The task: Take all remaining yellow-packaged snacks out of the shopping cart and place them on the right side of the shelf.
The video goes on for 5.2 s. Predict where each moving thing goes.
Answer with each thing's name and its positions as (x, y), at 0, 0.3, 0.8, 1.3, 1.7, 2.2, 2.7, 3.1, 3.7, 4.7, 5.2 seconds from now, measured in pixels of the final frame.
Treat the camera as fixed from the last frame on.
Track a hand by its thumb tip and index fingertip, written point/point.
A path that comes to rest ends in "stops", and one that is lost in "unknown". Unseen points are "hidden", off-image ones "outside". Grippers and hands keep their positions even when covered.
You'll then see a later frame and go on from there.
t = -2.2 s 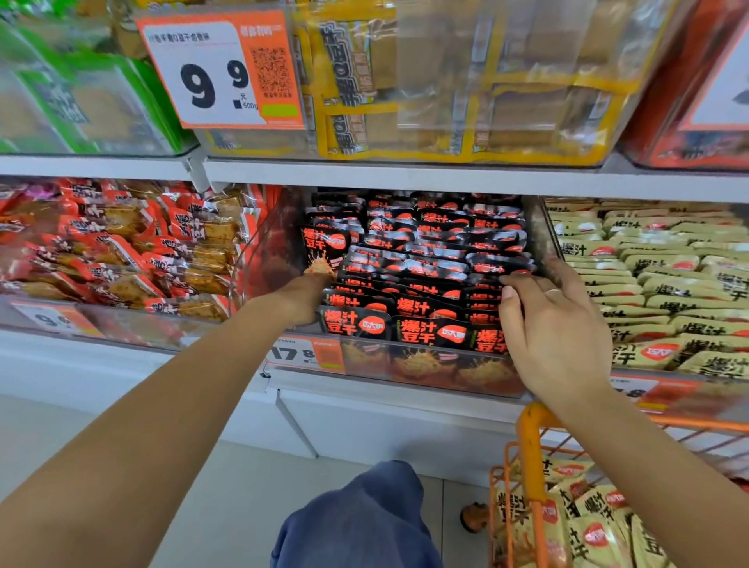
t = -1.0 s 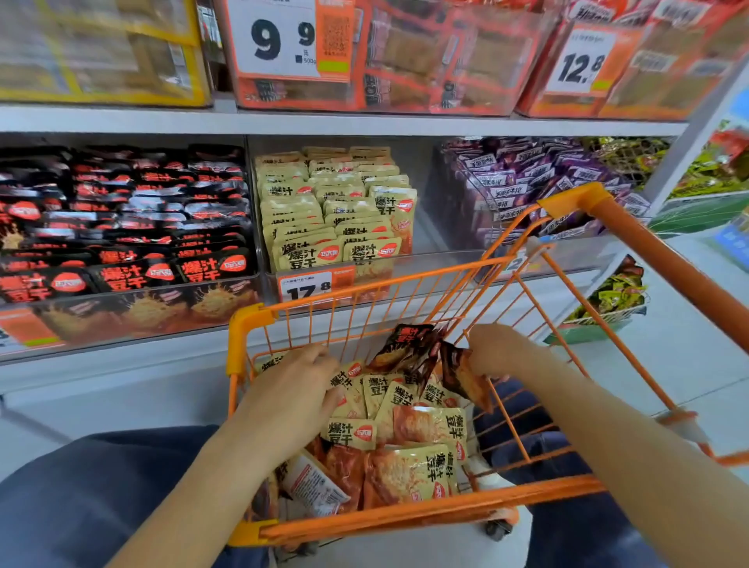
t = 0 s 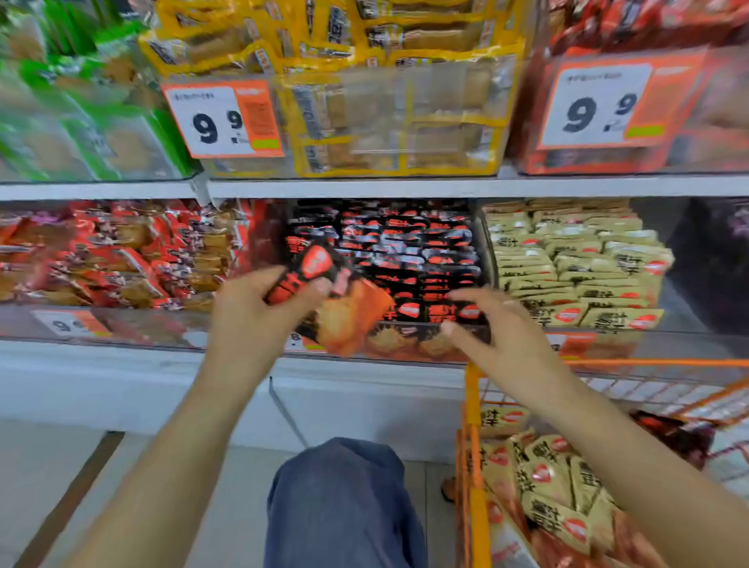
black and orange snack packet: (330, 299) (291, 251) (309, 251) (307, 260) (307, 260) (307, 260) (307, 260) (307, 260) hidden hidden hidden
black and orange snack packet: (667, 436) (667, 436) (667, 436) (667, 436) (640, 444) (613, 434) (567, 434) (318, 313) (303, 263) (299, 271) (299, 271)
black and orange snack packet: hidden hidden hidden hidden hidden (700, 490) (700, 490) (700, 490) (700, 490) (700, 490) (676, 467)
left hand: (334, 284)/(307, 310) (280, 245)/(275, 229) (293, 266)/(304, 237) (486, 359)/(496, 328) (543, 419)/(525, 360) (551, 406)/(538, 342) (508, 346)/(502, 332) (328, 277)/(316, 282) (293, 256)/(297, 245) (546, 435)/(508, 359) (547, 435)/(522, 373)
right hand: (441, 325)/(442, 300) (440, 293)/(460, 269) (441, 291)/(457, 268) (492, 318)/(488, 297) (672, 413)/(684, 414) (651, 415)/(648, 413) (568, 358)/(560, 360) (441, 286)/(449, 256) (449, 289)/(476, 264) (644, 400)/(634, 386) (686, 434)/(664, 411)

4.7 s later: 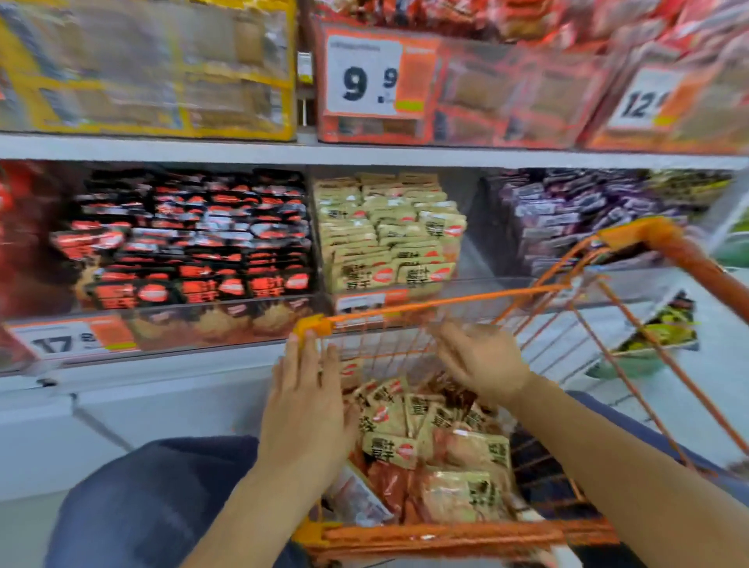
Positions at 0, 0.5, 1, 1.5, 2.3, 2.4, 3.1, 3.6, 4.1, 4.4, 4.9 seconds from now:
black and orange snack packet: (451, 392) (468, 385) (435, 366) (170, 317) (98, 258) stops
yellow snack packet: (355, 494) (355, 494) (355, 494) (355, 494) (355, 494) (355, 494) (355, 494) (355, 494) (358, 475) (395, 360) (414, 337)
left hand: (364, 382)/(330, 320) (365, 382)/(344, 332) (377, 370)/(345, 335) (198, 298)/(190, 298) (57, 253)/(72, 230) (56, 246)/(77, 222) (108, 215)/(100, 188) (359, 388)/(358, 356) (347, 386)/(356, 369) (367, 364)/(358, 320) (434, 325)/(434, 293)
right hand: (439, 336)/(434, 327) (480, 359)/(467, 345) (439, 311)/(458, 334) (259, 250)/(266, 269) (262, 258)/(283, 242) (261, 258)/(283, 242) (260, 257)/(278, 242) (401, 391)/(410, 393) (358, 460)/(373, 458) (403, 356)/(398, 354) (453, 290)/(435, 306)

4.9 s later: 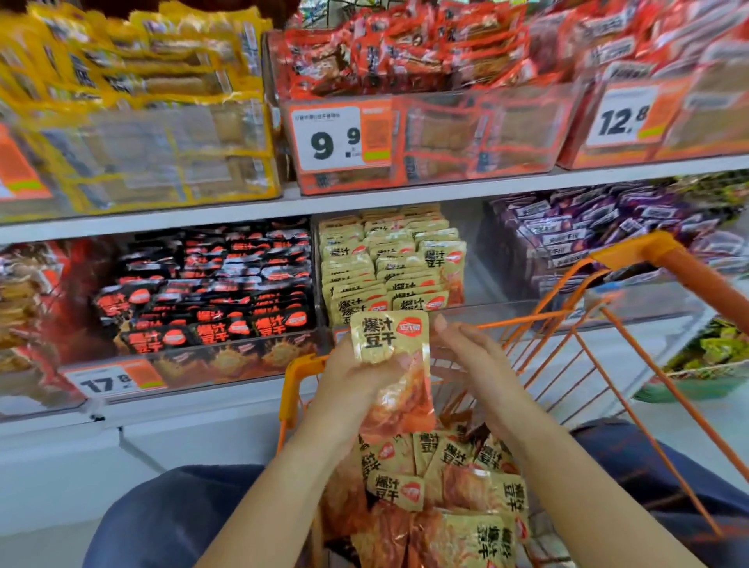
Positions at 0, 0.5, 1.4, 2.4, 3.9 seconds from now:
yellow snack packet: (393, 370) (482, 240) (445, 271) (445, 271) hidden
yellow snack packet: (462, 541) (462, 541) (462, 541) (441, 493) (457, 275)
left hand: (412, 357)/(409, 326) (372, 318)/(358, 303) (373, 321)/(361, 299) (379, 394)/(386, 382) (393, 331)/(381, 311)
right hand: (430, 322)/(419, 337) (488, 253)/(492, 243) (473, 257)/(477, 246) (437, 449)/(442, 458) (455, 280)/(465, 275)

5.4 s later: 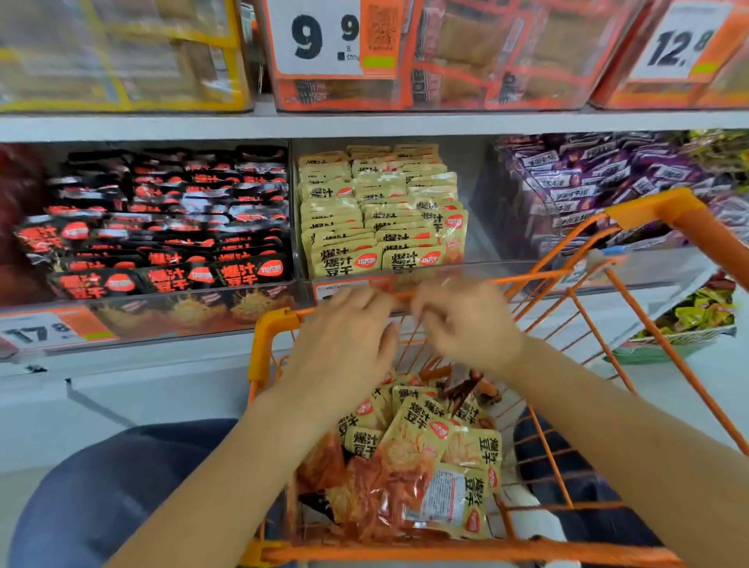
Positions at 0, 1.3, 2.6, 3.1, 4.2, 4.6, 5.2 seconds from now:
yellow snack packet: (408, 451) (455, 275) (449, 234) (454, 236) (454, 236) hidden hidden
yellow snack packet: (472, 447) (472, 447) (472, 447) (456, 456) (407, 271) (470, 244) (459, 240)
left hand: (396, 318)/(394, 307) (414, 279)/(412, 277) (380, 284)/(370, 269) (367, 284)/(375, 268) (389, 285)/(386, 267) (383, 280)/(373, 257) (391, 298)/(371, 269)
right hand: (427, 306)/(412, 311) (465, 270)/(460, 260) (448, 234)/(467, 211) (430, 418)/(437, 411) (491, 253)/(452, 281) (494, 253)/(488, 249) (466, 246)/(480, 243)

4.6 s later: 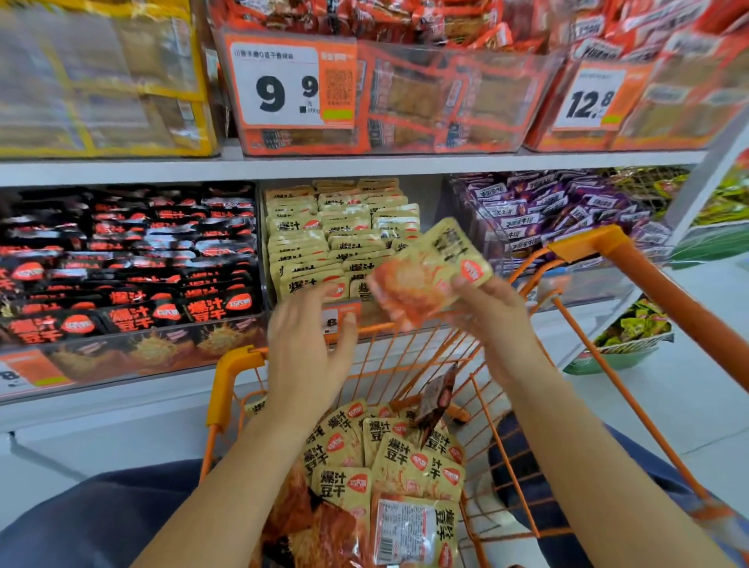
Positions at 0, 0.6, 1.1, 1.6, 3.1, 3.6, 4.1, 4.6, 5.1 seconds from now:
yellow snack packet: (428, 273) (422, 266) (411, 261) (421, 265) stops
black and orange snack packet: (321, 540) (321, 540) (321, 540) (321, 540) outside (23, 279) (7, 290) stops
left hand: (350, 309)/(339, 287) (359, 325)/(339, 298) (361, 324)/(342, 301) (349, 314)/(352, 298) outside outside/(34, 250) (120, 293)/(142, 287) (318, 394)/(311, 383) (298, 364)/(303, 342)
right hand: (451, 279)/(446, 276) (428, 271)/(442, 268) (416, 275)/(423, 258) (374, 333)/(377, 336) (229, 258)/(265, 225) (239, 262)/(270, 232) (223, 255)/(243, 219) (367, 453)/(361, 440) (332, 476)/(346, 465)

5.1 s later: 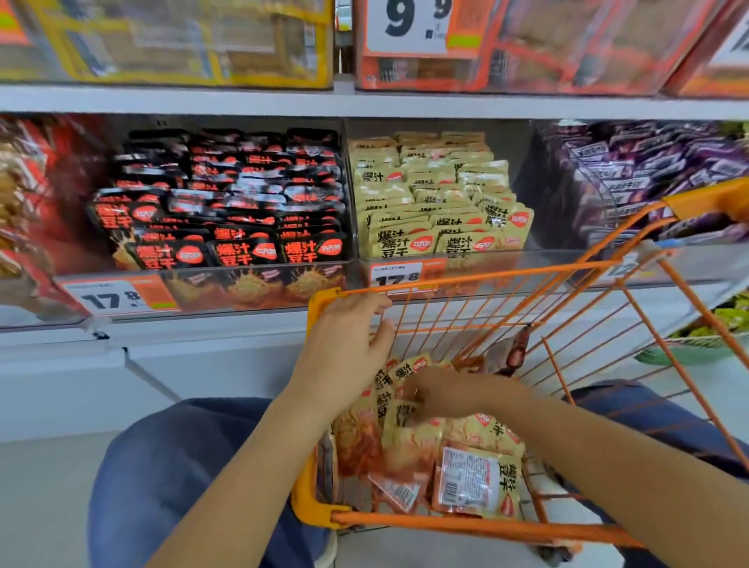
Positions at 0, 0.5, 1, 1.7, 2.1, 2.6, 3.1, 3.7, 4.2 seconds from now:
yellow snack packet: (411, 439) (475, 360) (552, 179) (508, 161) (514, 169) hidden hidden hidden hidden
yellow snack packet: (470, 431) (470, 431) (470, 431) (470, 431) (470, 431) (470, 431) (470, 431) (473, 431) (473, 361)
left hand: (389, 311)/(392, 292) (427, 316)/(419, 290) (552, 170)/(531, 150) (515, 225)/(543, 181) (508, 224)/(496, 221) (511, 198)/(492, 193) (550, 201)/(540, 193) (445, 336)/(447, 333) (463, 268)/(458, 285)
right hand: (404, 424)/(417, 416) (472, 317)/(481, 324) (547, 262)/(546, 247) (548, 266)/(533, 258) (549, 265)/(533, 256) (546, 264)/(531, 256) (549, 268)/(533, 266) (473, 415)/(491, 411) (486, 322)/(493, 329)

